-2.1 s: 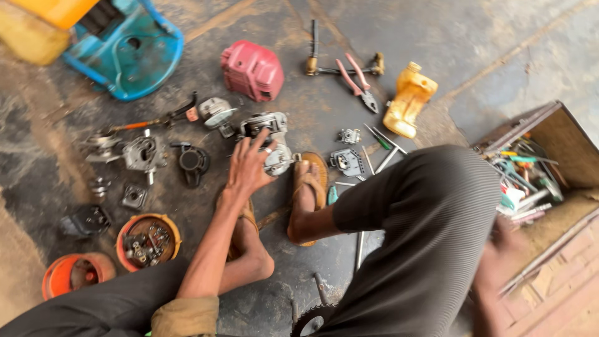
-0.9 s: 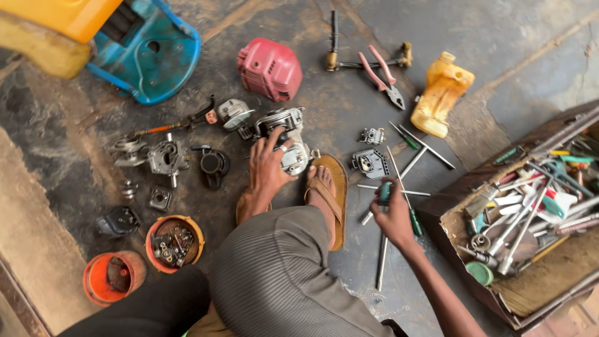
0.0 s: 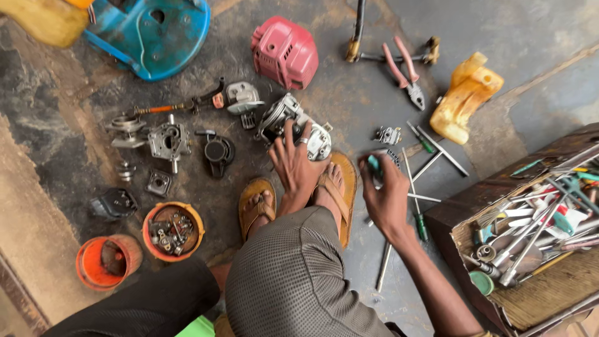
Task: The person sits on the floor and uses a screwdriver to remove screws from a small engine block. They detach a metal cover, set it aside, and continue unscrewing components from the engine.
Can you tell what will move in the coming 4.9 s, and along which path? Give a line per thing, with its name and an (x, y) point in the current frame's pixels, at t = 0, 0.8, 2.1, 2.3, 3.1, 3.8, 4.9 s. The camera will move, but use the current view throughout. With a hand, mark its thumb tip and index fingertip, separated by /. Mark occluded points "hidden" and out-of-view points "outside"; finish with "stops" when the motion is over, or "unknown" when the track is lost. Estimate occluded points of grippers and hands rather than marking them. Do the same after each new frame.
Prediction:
teal T-handle screwdriver: (371, 162) (351, 156) (337, 148) (338, 147) (340, 151) (358, 150) (363, 146)
left hand: (329, 160)/(308, 122) (330, 164)/(310, 121) (322, 160)/(299, 121) (321, 161)/(301, 120) (324, 161)/(332, 133) (329, 157)/(323, 123) (329, 163)/(316, 125)
right hand: (362, 165)/(366, 159) (347, 161)/(343, 152) (352, 163)/(349, 157) (350, 163)/(350, 157) (351, 172)/(354, 172) (341, 150)/(352, 135) (355, 152)/(366, 140)

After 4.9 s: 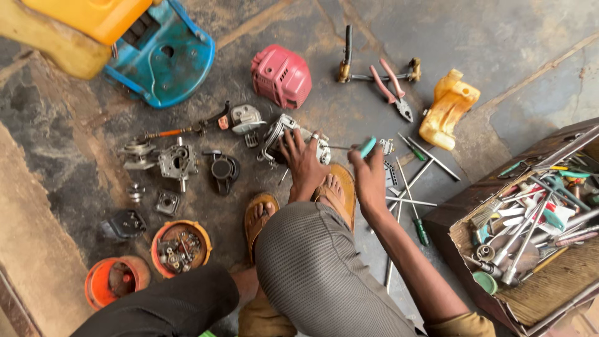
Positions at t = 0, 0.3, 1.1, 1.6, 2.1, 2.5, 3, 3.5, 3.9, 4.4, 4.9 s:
teal T-handle screwdriver: (360, 148) (351, 151) (345, 146) (358, 143) (352, 154) (350, 147) (347, 149) (357, 107) (357, 107) (344, 89) (365, 139)
small metal engine block: (295, 143) (295, 141) (291, 141) (293, 140) (293, 140) (290, 141) (290, 142) (291, 140) (290, 135) stops
left hand: (330, 167)/(316, 133) (327, 166)/(314, 133) (326, 168)/(314, 130) (327, 165)/(316, 128) (325, 167)/(317, 131) (324, 164)/(315, 128) (325, 166)/(315, 129) (326, 165)/(315, 128) (326, 161)/(315, 127) (327, 159)/(317, 125) (328, 168)/(317, 120)
right hand: (354, 151)/(363, 141) (353, 161)/(340, 149) (364, 161)/(344, 126) (348, 164)/(355, 141) (367, 169)/(356, 165) (347, 158)/(341, 127) (341, 164)/(336, 119) (344, 155)/(336, 142) (361, 147)/(357, 142) (358, 98)/(357, 91) (377, 150)/(375, 148)

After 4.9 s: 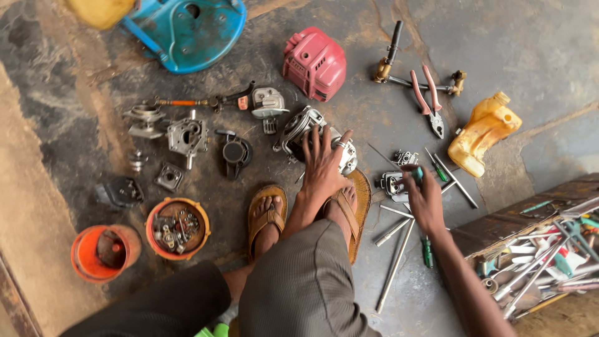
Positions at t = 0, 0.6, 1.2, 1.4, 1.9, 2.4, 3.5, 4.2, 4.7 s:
teal T-handle screwdriver: (404, 170) (383, 197) (368, 184) (364, 184) (354, 182) (343, 196) (358, 192) (355, 198) (359, 191)
small metal engine block: (315, 140) (317, 141) (317, 144) (316, 143) (317, 138) (328, 143) (309, 139) stops
left hand: (349, 183)/(347, 131) (345, 176)/(345, 137) (350, 176)/(341, 135) (352, 176)/(342, 134) (352, 177)/(344, 137) (348, 180)/(353, 144) (354, 167)/(335, 129) stops
right hand: (405, 175)/(402, 172) (375, 193)/(372, 189) (366, 180)/(357, 175) (362, 185)/(359, 193) (358, 187)/(356, 183) (359, 203)/(364, 197) (350, 190)/(359, 177) (354, 195)/(368, 162) (373, 188)/(363, 169)

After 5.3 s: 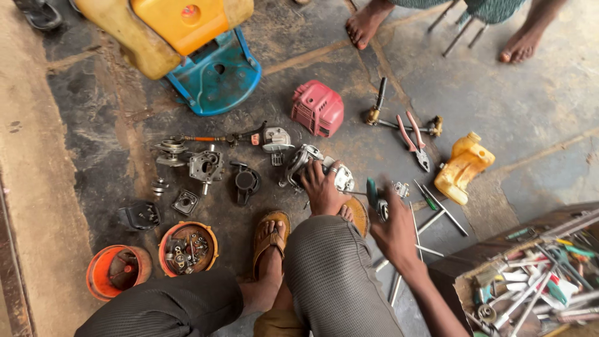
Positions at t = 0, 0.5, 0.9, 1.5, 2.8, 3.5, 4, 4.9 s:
teal T-handle screwdriver: (367, 194) (369, 200) (365, 195) (374, 196) (368, 194) (351, 193) stops
left hand: (352, 198)/(338, 163) (353, 197)/(337, 162) (355, 198)/(337, 163) (356, 198)/(339, 163) (351, 195)/(339, 164) (344, 197)/(344, 189) (350, 202)/(350, 191) (346, 197)/(342, 191)
right hand: (372, 206)/(380, 177) (366, 208)/(367, 197) (377, 207)/(367, 192) (377, 207)/(371, 194) (373, 214)/(369, 194) (378, 204)/(380, 197) (366, 213)/(362, 196) (361, 205)/(367, 190)

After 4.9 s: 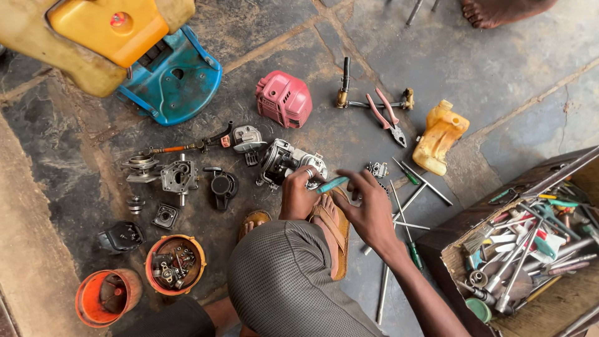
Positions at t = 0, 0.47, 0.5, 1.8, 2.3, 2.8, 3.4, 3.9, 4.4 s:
teal T-handle screwdriver: (328, 184) (325, 178) (328, 181) (331, 178) (327, 184) (329, 193) (346, 176) (350, 167) (352, 162)
left hand: (325, 184)/(320, 179) (319, 189)/(324, 181) (319, 189)/(325, 180) (326, 186)/(322, 179) (319, 191)/(325, 183) (318, 190)/(318, 178) (318, 185)/(309, 181) (320, 187)/(312, 183) (298, 165)/(300, 158)
right hand: (337, 193)/(342, 176) (341, 196)/(331, 187) (342, 196)/(332, 187) (336, 184)/(349, 166) (358, 186)/(347, 175) (329, 203)/(325, 182) (351, 183)/(348, 173) (350, 171)/(350, 163) (351, 163)/(353, 157)

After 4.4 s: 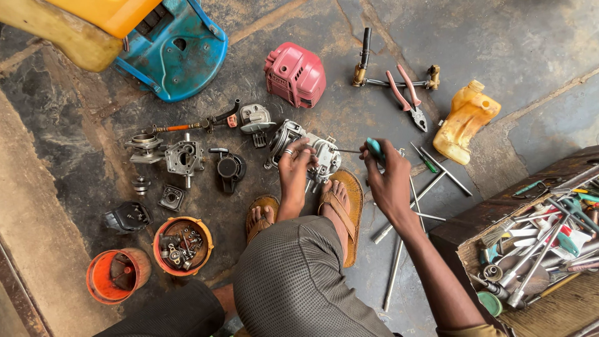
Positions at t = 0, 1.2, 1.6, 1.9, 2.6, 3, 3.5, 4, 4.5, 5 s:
teal T-handle screwdriver: (367, 151) (347, 153) (353, 154) (352, 150) (353, 154) (353, 151) (350, 156) (351, 151) (352, 149) (347, 151)
small metal engine block: (304, 152) (293, 149) stops
left hand: (308, 152)/(310, 144) (346, 159)/(343, 150) (342, 156)/(341, 147) stops
right hand: (365, 153)/(368, 146) (353, 171)/(334, 116) (363, 160)/(349, 146) (360, 156)/(370, 134) (363, 160)/(351, 150) (363, 163)/(352, 149) (360, 162)/(348, 148) (361, 159)/(358, 148) (360, 160)/(357, 142) (360, 163)/(355, 142)

